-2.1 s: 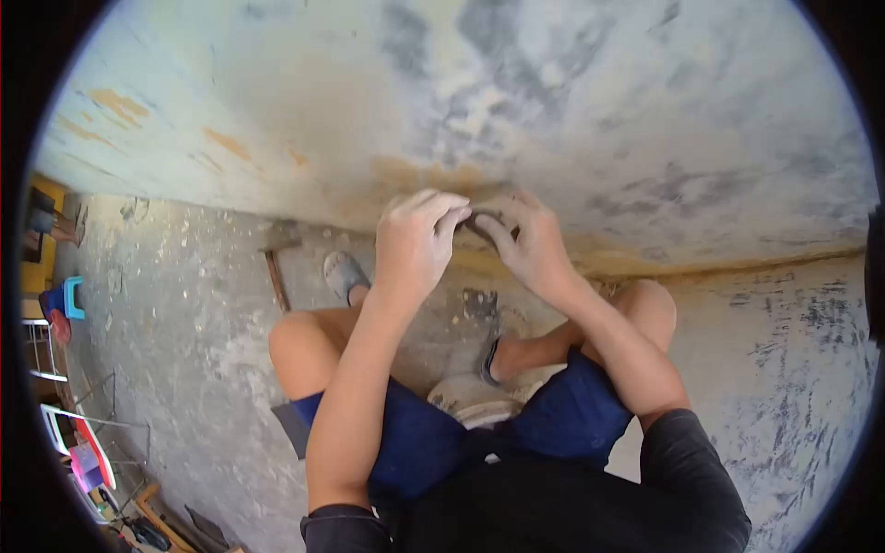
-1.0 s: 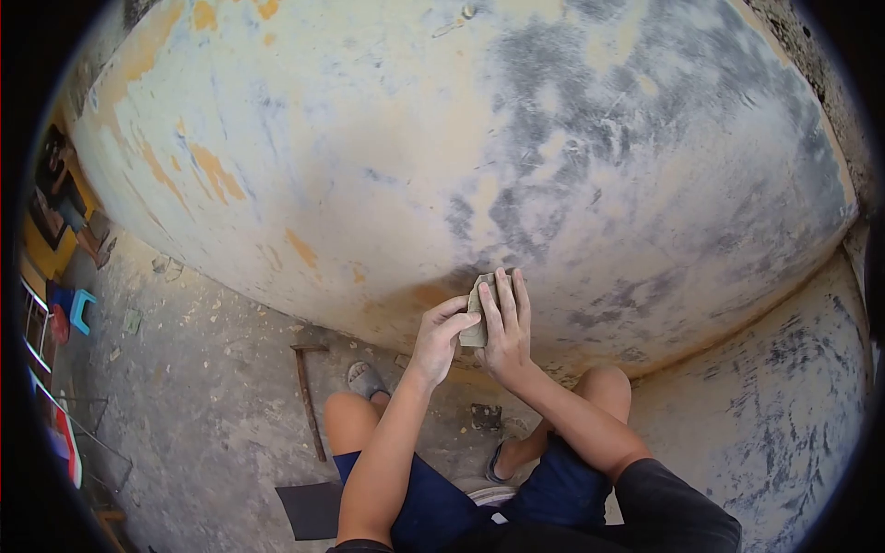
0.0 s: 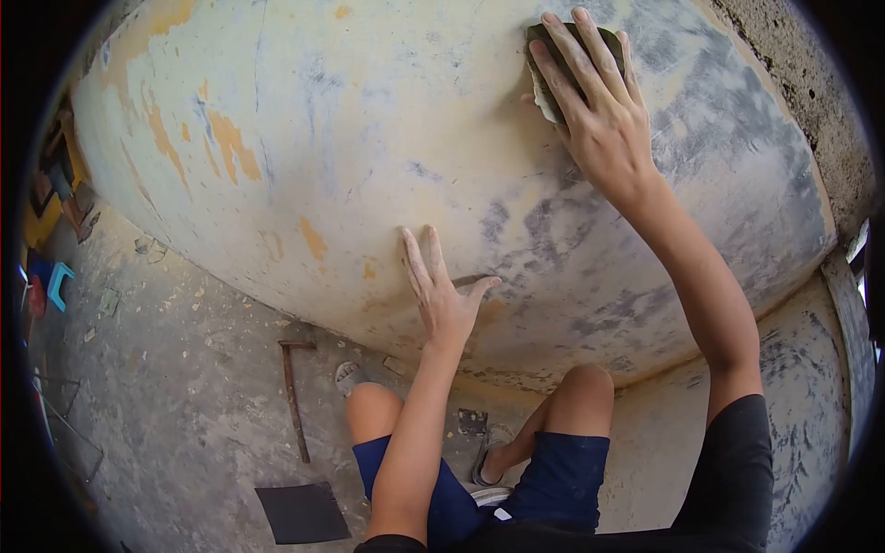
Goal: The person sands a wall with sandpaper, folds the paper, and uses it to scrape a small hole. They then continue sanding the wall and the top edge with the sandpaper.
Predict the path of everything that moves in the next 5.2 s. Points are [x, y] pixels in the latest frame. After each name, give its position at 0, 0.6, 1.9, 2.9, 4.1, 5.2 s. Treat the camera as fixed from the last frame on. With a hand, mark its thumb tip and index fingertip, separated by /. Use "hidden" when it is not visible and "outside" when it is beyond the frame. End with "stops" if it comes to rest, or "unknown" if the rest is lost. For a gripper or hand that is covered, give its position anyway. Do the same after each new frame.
right hand: [552, 92]/[533, 44] [571, 92]/[546, 44] [580, 93]/[557, 49] [573, 88]/[550, 43] [568, 91]/[549, 48] [571, 88]/[560, 47]

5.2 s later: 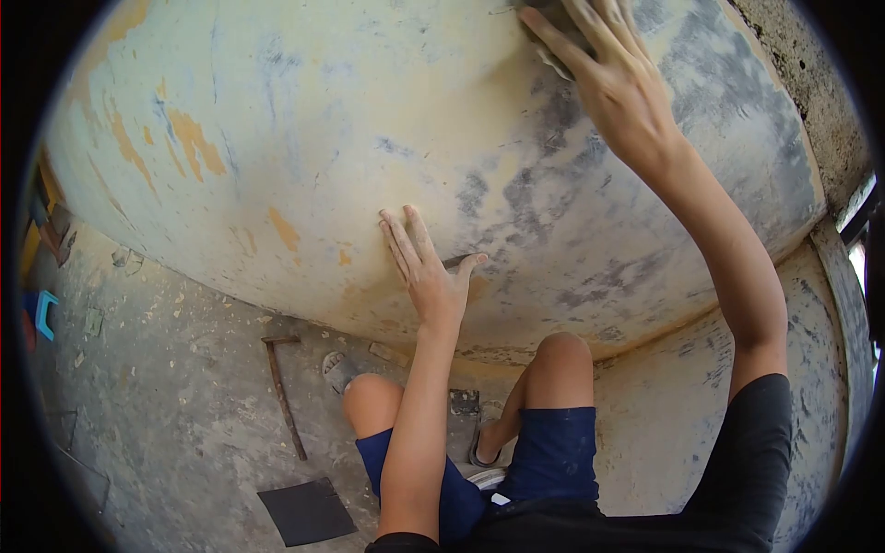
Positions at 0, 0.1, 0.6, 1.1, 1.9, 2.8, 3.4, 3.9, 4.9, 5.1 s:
small worn piece of sandpaper: [561, 30] [545, 25] [565, 36] [601, 93] [517, 34] [480, 47] [494, 59] [481, 57] [432, 158] [428, 150]
right hand: [550, 49]/[536, 6] [528, 38]/outside [549, 52]/[533, 9] [605, 112]/[566, 73] [524, 65]/[499, 15] [500, 77]/[466, 29] [493, 90]/[464, 42] [481, 85]/[453, 34] [441, 179]/[408, 148] [434, 177]/[400, 148]

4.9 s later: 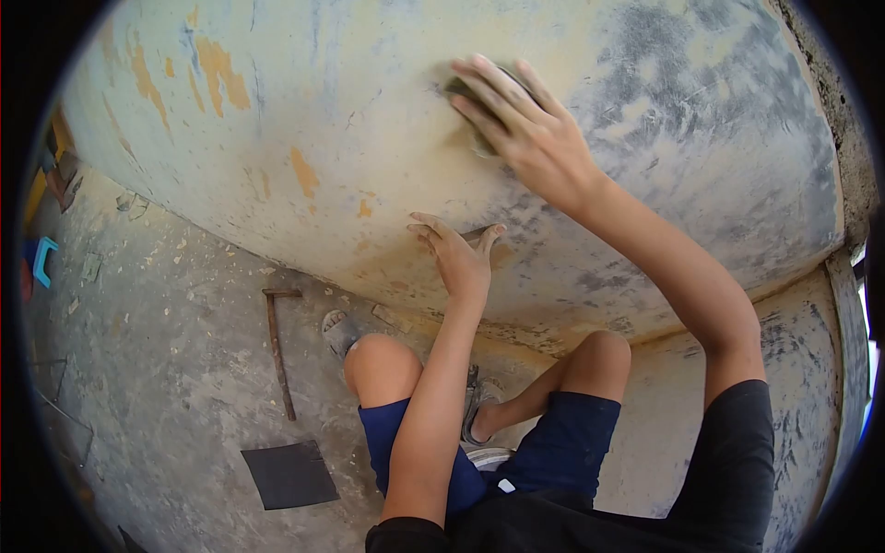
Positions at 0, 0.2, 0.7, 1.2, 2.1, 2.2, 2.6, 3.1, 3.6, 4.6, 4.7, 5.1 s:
small worn piece of sandpaper: [484, 108] [481, 100] [514, 135] [540, 137] [496, 205] [492, 205] [501, 206] [524, 221] [508, 248] [476, 236] [494, 237] [492, 235]
left hand: [504, 227]/[412, 216] [505, 227]/[412, 214] [504, 226]/[412, 214] [503, 226]/[411, 215] [431, 240]/[412, 241] [440, 241]/[418, 239] [456, 250]/[426, 235] [451, 257]/[429, 236] [432, 255]/[413, 233] [434, 253]/[423, 225] stops
right hand: [490, 131]/[461, 94] [483, 129]/[452, 93] [514, 161]/[486, 123] [541, 157]/[512, 120] [498, 234]/[476, 205] [495, 233]/[475, 205] [508, 231]/[483, 204] [521, 241]/[506, 220] [509, 265]/[496, 242] [478, 255]/[459, 231] [490, 253]/[470, 230] [491, 251]/[468, 230]

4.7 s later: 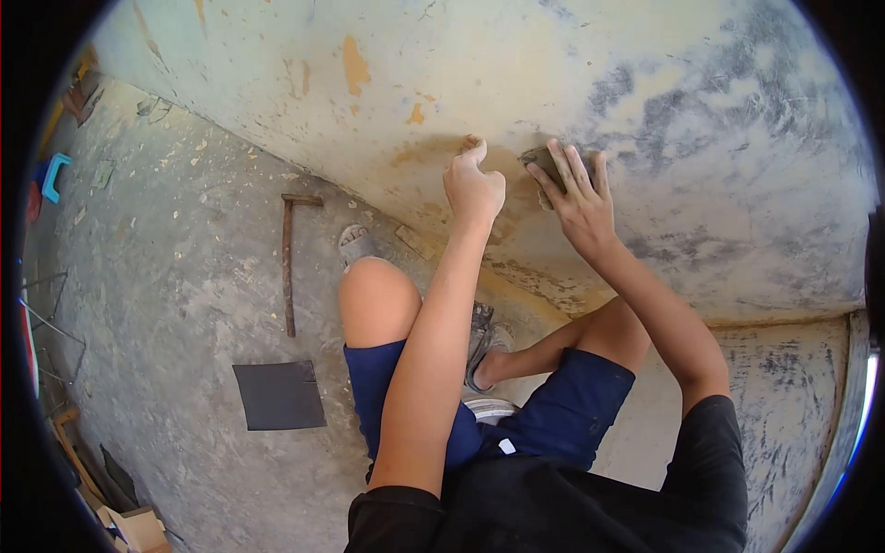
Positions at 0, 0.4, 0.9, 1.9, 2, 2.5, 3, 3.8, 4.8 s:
small worn piece of sandpaper: [557, 173] [556, 171] [552, 169] [559, 171] [542, 164] [538, 162] [525, 159] [547, 169] [499, 188]
left hand: [483, 173]/[477, 142] [484, 175]/[478, 143] [482, 174]/[479, 146] [481, 176]/[470, 140] [482, 174]/[473, 140] [481, 173]/[473, 141] [484, 174]/[474, 140] [473, 171]/[464, 139] [458, 174]/[449, 146]
right hand: [549, 189]/[533, 159] [551, 187]/[532, 158] [542, 190]/[530, 159] [555, 187]/[538, 160] [540, 181]/[521, 153] [536, 179]/[517, 154] [525, 174]/[506, 150] [548, 191]/[528, 165] [494, 214]/[477, 187]

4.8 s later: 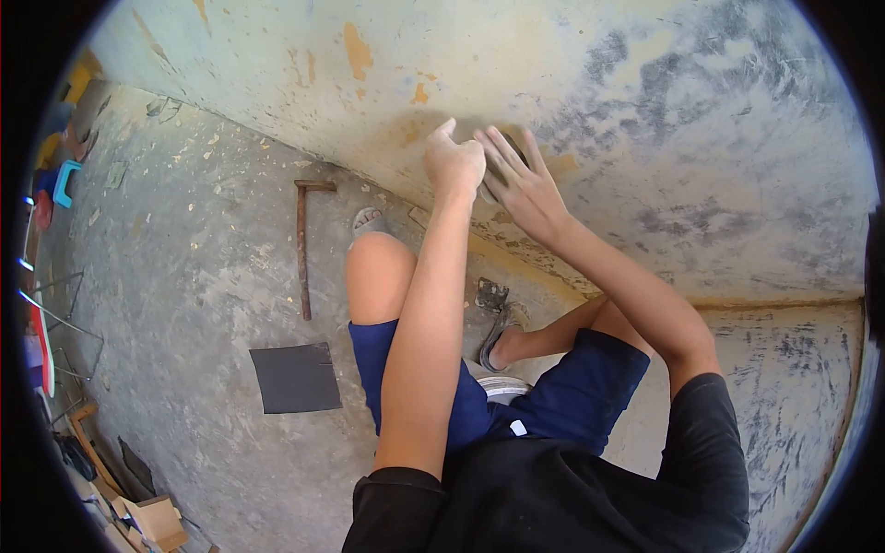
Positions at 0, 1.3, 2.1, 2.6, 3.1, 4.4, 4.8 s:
small worn piece of sandpaper: [503, 162] [477, 189] [515, 195] [521, 174] [532, 169] [534, 161] [527, 162]
left hand: [462, 149]/[453, 123] [455, 158]/[443, 161] [506, 172]/[501, 170] [517, 156]/[504, 153] [531, 150]/[520, 146] [566, 162]/[533, 142] [552, 157]/[523, 144]
right hand: [499, 187]/[481, 161] [491, 193]/[482, 181] [526, 192]/[542, 180] [540, 181]/[542, 170] [545, 193]/[546, 178] [562, 172]/[562, 164] [552, 173]/[552, 163]

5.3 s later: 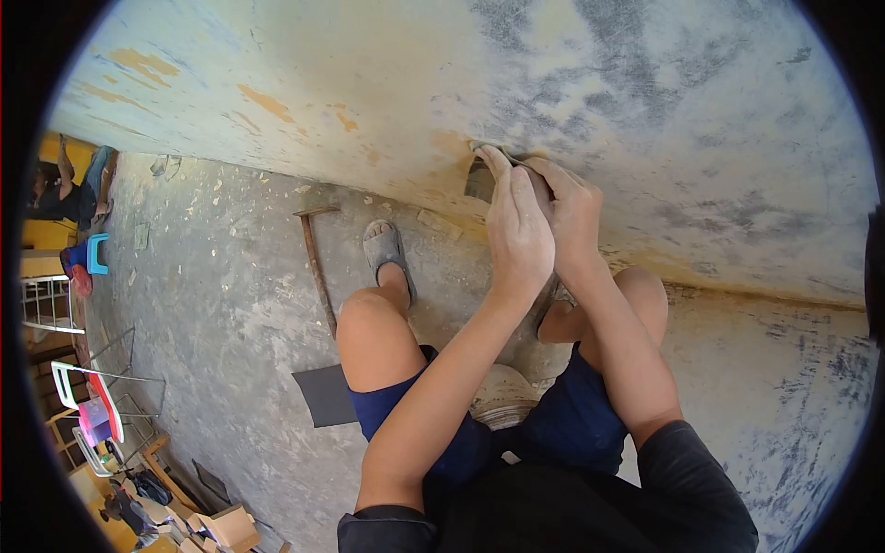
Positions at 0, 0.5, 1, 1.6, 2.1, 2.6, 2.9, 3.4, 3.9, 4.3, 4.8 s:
small worn piece of sandpaper: [491, 177] [480, 173] [471, 171] [464, 171] [471, 172] [467, 172] [489, 177] [483, 175] [482, 174] [469, 174] [459, 170]
left hand: [516, 169]/[487, 149] [505, 163]/[480, 146] [471, 155]/[460, 148] [479, 157]/[459, 142] unknown
right hand: [525, 179]/[524, 160] [516, 167]/[513, 156] [509, 160]/[507, 153] [508, 165]/[503, 156] [512, 162]/[509, 155] [511, 165]/[507, 154] [534, 178]/[530, 166] [530, 178]/[524, 167] [527, 176]/[524, 164] [513, 167]/[508, 155] [498, 166]/[493, 157]

